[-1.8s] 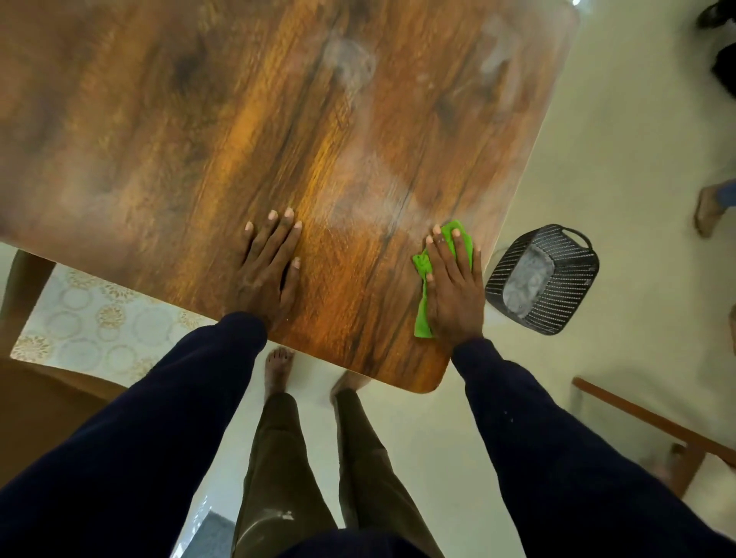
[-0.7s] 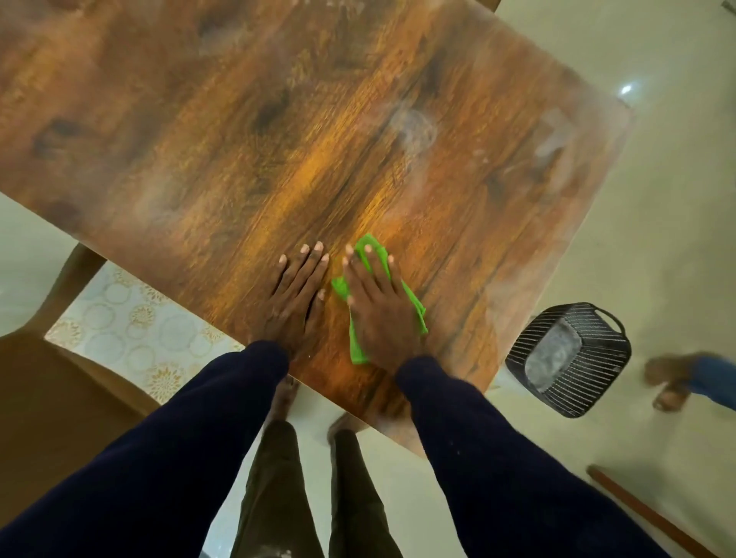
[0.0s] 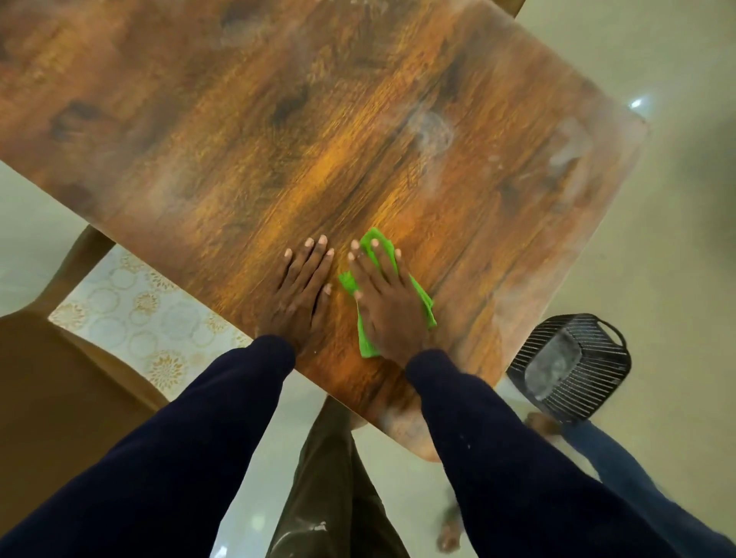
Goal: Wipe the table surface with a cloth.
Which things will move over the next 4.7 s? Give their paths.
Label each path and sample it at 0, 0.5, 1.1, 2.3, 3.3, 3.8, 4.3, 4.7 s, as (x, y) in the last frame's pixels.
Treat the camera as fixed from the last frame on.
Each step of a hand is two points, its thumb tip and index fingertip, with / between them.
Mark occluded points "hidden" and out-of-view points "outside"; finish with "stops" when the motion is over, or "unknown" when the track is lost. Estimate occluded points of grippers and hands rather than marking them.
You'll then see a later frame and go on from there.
green cloth: (384, 293) (414, 248) (502, 317) (523, 292) (501, 163) (465, 206) (408, 140) (538, 201)
left hand: (323, 281)/(320, 246) (317, 278)/(311, 244) (384, 283)/(378, 248) (431, 263)/(424, 227) (373, 212)/(353, 180) (373, 212)/(354, 182) (373, 211)/(354, 180) (378, 212)/(362, 180)
right hand: (362, 291)/(360, 252) (394, 241)/(399, 208) (492, 296)/(494, 269) (505, 287)/(493, 255) (482, 150)/(475, 121) (445, 212)/(423, 182) (390, 145)/(377, 114) (521, 189)/(512, 160)

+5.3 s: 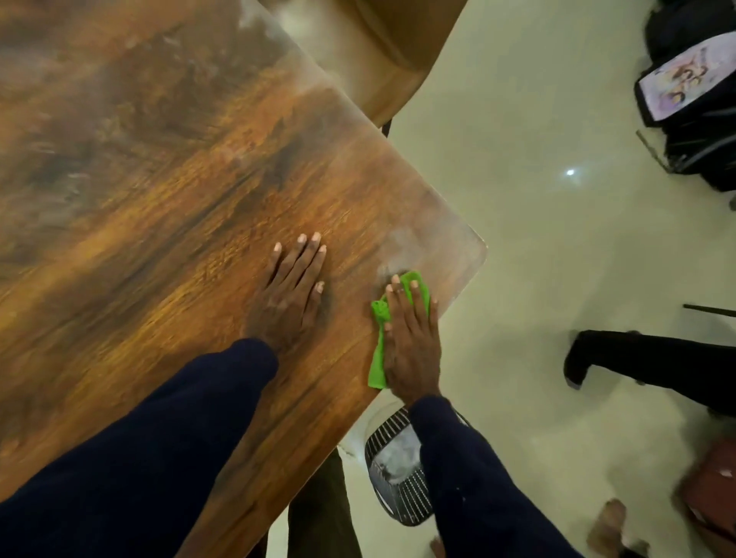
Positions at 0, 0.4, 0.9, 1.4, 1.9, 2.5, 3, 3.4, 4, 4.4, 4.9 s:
green cloth: (400, 330) (374, 258) (430, 241) (445, 262) (422, 278) (340, 176) (367, 198) (259, 184) (311, 201) (322, 359) (333, 362)
left hand: (313, 280)/(314, 244) (316, 283)/(316, 246) (319, 282)/(318, 244) (375, 242)/(376, 210) (283, 220)/(276, 183) (272, 213)/(259, 177) (175, 235)/(150, 200) (173, 239)/(153, 204) (176, 239)/(154, 205) (179, 276)/(173, 243) (261, 464)/(263, 414)
right hand: (392, 309)/(396, 280) (362, 255)/(371, 220) (432, 224)/(441, 198) (451, 233)/(459, 211) (412, 254)/(412, 221) (318, 146)/(318, 109) (332, 165)/(326, 133) (208, 169)/(192, 129) (258, 193)/(256, 159) (279, 372)/(280, 333) (311, 395)/(314, 361)

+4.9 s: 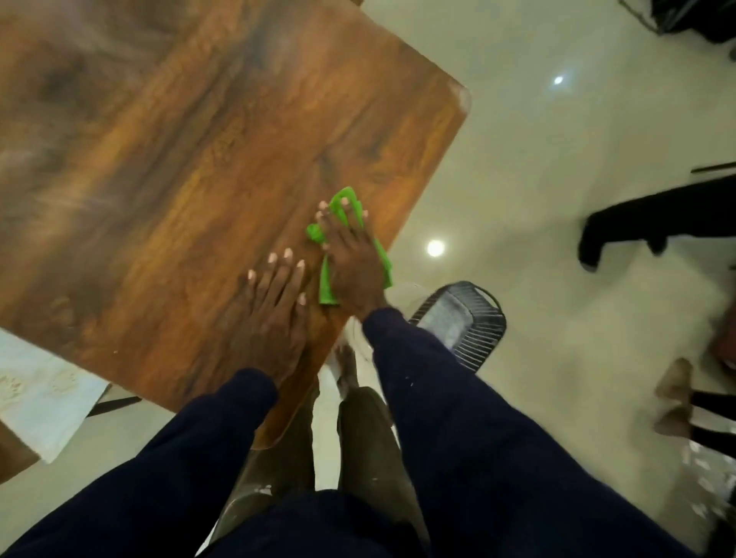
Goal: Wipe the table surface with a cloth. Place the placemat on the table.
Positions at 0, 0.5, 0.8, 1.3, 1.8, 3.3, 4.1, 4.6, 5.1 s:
green cloth: (347, 249) (428, 341) (436, 332) (418, 322) stops
left hand: (301, 296)/(292, 262) (388, 355)/(395, 327) (409, 367)/(411, 342) (432, 394)/(431, 368) (446, 424)/(435, 395) (610, 427)/(556, 400) (625, 257)/(577, 258) (611, 161)/(565, 170) (528, 104)/(485, 119)
right hand: (330, 245)/(326, 218) (460, 346)/(460, 326) (460, 334)/(457, 324) (494, 369)/(491, 351) (531, 389)/(514, 363) (626, 330)/(590, 315) (629, 167)/(590, 167) (617, 75)/(574, 83) (542, 21)/(501, 39)

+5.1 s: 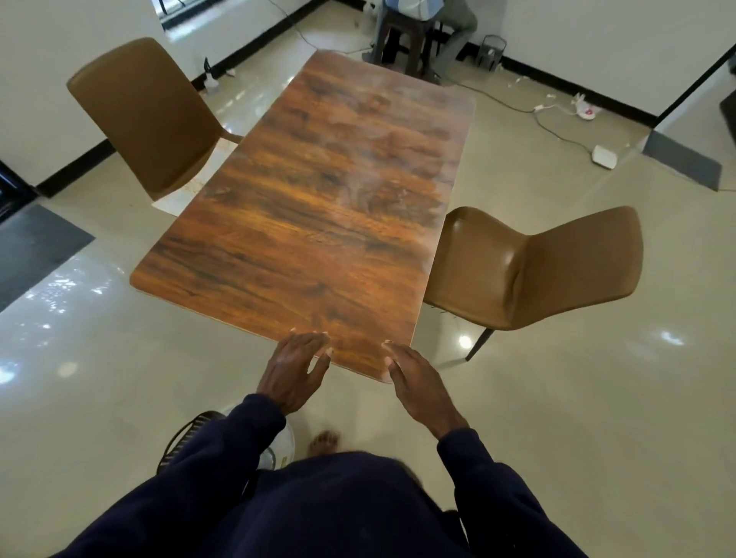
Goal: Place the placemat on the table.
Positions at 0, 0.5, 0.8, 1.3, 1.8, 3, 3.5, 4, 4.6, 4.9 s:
white floral placemat: (198, 182) (198, 182) (198, 182) (198, 182) (198, 182) (221, 178) (222, 178) (161, 117) (105, 85) (136, 123)
left hand: (327, 349)/(325, 337) (296, 322)/(293, 315) (244, 308)/(241, 303) (125, 219)/(132, 223) (79, 169)/(91, 176) (154, 199)/(151, 200) (168, 187)/(170, 189) (122, 98)/(125, 98) outside (65, 2)/(86, 17)
right hand: (390, 355)/(383, 342) (365, 309)/(357, 302) (317, 286)/(308, 278) unknown

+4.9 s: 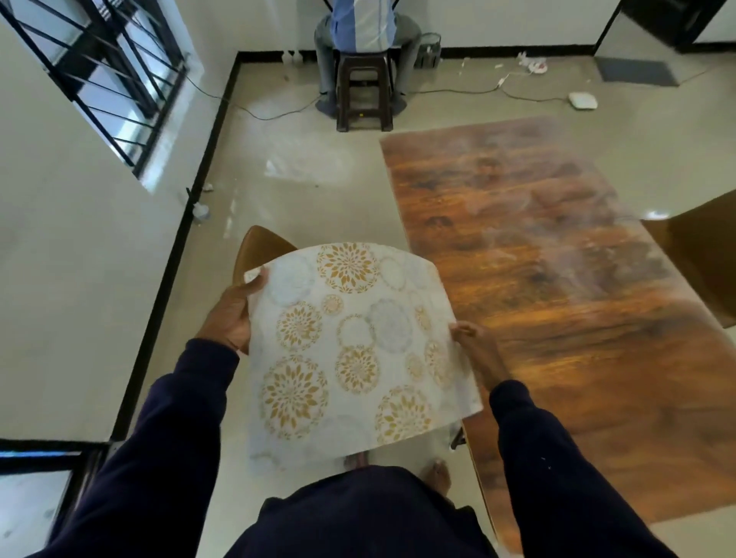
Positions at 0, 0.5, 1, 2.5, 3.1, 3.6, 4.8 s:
white floral placemat: (357, 351) (469, 405) (531, 434) (526, 407) (523, 409) (551, 400) (604, 242)
left hand: (268, 273)/(286, 272) (391, 342)/(384, 350) (457, 390)/(444, 375) (508, 453)/(469, 445) (520, 449)/(480, 428) (553, 450)/(524, 427) (611, 296)/(593, 277)
right hand: (450, 327)/(446, 329) (598, 397)/(599, 390) (656, 440)/(660, 430) (571, 406)/(554, 360) (560, 434)/(573, 378) (596, 408)/(591, 365) (643, 282)/(640, 262)

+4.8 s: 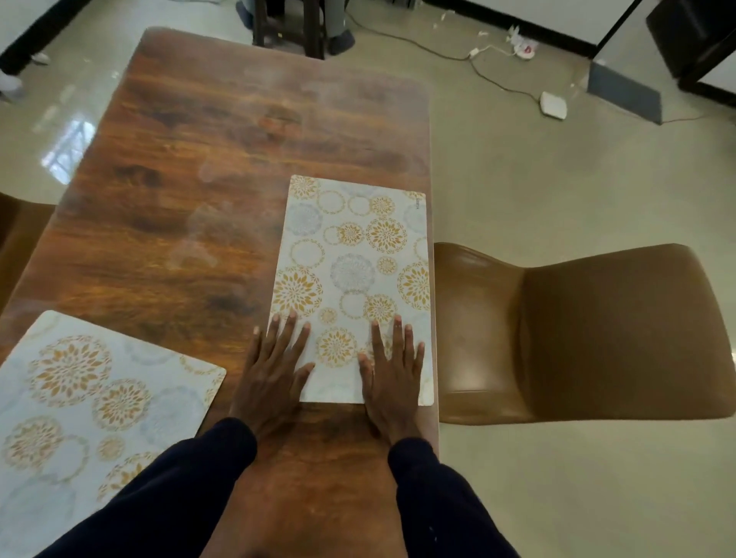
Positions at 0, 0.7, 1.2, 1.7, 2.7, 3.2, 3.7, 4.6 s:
white floral placemat: (69, 460) (69, 460) (69, 460) (69, 460) (54, 455) (116, 304) (129, 253) (118, 254)
left hand: (307, 362)/(300, 326) (306, 361)/(301, 323) (304, 358)/(300, 322) (301, 359)/(296, 323) (23, 484)/(24, 433) (99, 338)/(89, 297) (66, 348)/(64, 306) (58, 353)/(52, 313)
right hand: (367, 353)/(382, 322) (364, 353)/(385, 320) (360, 353)/(385, 321) (354, 357)/(381, 322) (106, 448)/(148, 394) (122, 387)/(142, 348) (138, 338)/(156, 300) (129, 342)/(149, 301)

